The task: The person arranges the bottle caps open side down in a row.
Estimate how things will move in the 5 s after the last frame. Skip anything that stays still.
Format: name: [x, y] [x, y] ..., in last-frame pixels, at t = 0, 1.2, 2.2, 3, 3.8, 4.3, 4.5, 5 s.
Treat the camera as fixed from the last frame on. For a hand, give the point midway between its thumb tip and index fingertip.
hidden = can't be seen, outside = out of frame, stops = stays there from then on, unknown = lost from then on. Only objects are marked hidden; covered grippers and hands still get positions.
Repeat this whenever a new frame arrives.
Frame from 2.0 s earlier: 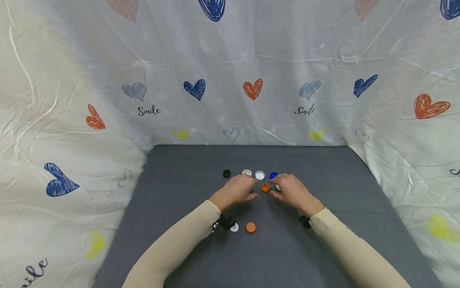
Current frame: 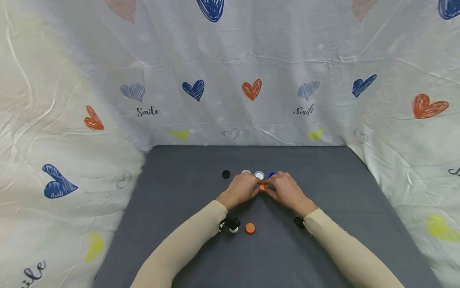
orange bottle cap: [262, 187] [251, 190] [248, 187] [251, 191] [270, 210] [270, 223] stops
left hand: [258, 187] [246, 191] [244, 190] [245, 191] [266, 212] [264, 223] stops
right hand: [263, 188] [250, 192] [251, 190] [252, 194] [270, 213] [271, 225] stops

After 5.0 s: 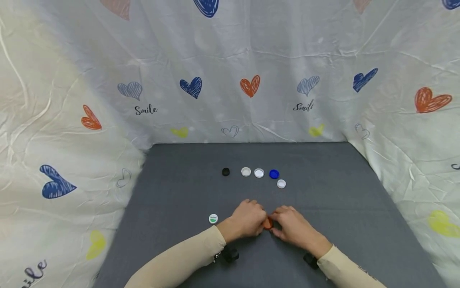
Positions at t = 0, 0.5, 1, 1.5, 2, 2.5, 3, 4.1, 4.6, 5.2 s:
small white bottle cap: [281, 184] [281, 184] [281, 184] [281, 184] [281, 184] [280, 185] [278, 184] [258, 183] [247, 189] [246, 188]
left hand: [261, 223] [262, 198] [271, 183] [273, 185] [274, 186] [274, 186] [272, 188] [255, 185] [244, 190] [241, 190]
right hand: [269, 225] [279, 200] [284, 185] [284, 183] [282, 184] [281, 187] [278, 187] [258, 186] [247, 191] [246, 192]

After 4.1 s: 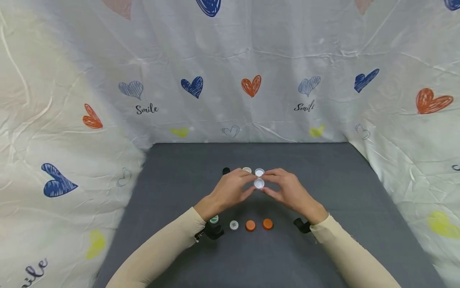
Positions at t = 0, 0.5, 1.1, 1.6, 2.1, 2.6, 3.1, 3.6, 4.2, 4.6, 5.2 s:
small white bottle cap: [259, 183] [248, 188] [247, 188] [245, 187] [243, 188] [248, 190] [258, 193] [280, 209] [284, 221] [284, 222] [282, 224]
left hand: [256, 184] [244, 189] [242, 190] [240, 189] [239, 191] [241, 190] [254, 195] [277, 210] [278, 221] [279, 221] [263, 200]
right hand: [259, 186] [248, 191] [247, 191] [247, 190] [247, 190] [249, 193] [259, 196] [281, 211] [285, 223] [285, 224] [275, 204]

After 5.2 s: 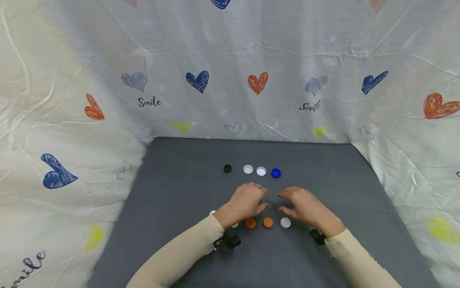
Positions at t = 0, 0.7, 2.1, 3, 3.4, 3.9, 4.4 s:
black bottle cap: [227, 169] [227, 169] [228, 168] [227, 167] [228, 168] [230, 175] [230, 187]
left hand: [266, 199] [225, 171] [223, 171] [223, 168] [225, 169] [226, 177] [226, 188]
right hand: [278, 203] [253, 177] [231, 172] [227, 168] [228, 168] [230, 177] [230, 188]

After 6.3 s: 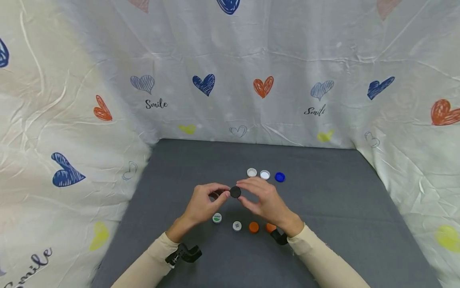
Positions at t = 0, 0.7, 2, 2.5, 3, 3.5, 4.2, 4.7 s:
black bottle cap: [235, 192] [222, 186] [211, 199] stops
left hand: [228, 192] [217, 188] [206, 199] [216, 178] [236, 169] [246, 170] [247, 176] [244, 173]
right hand: [235, 193] [222, 188] [213, 201] [225, 180] [251, 169] [256, 172] [253, 177] [249, 173]

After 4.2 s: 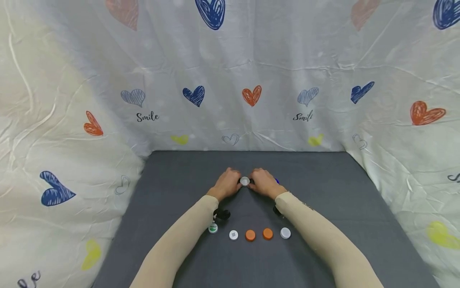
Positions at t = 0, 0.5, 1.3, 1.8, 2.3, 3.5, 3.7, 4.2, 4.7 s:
white bottle cap: [244, 181] [240, 179] [236, 180] [233, 189] [233, 196] [229, 193] [230, 195] [234, 197] [230, 198]
left hand: [241, 183] [237, 180] [232, 180] [229, 189] [228, 197] [224, 196] [225, 199] stops
right hand: [247, 183] [243, 180] [238, 182] [235, 190] [233, 198] [235, 196] [233, 198] [234, 199] [230, 201]

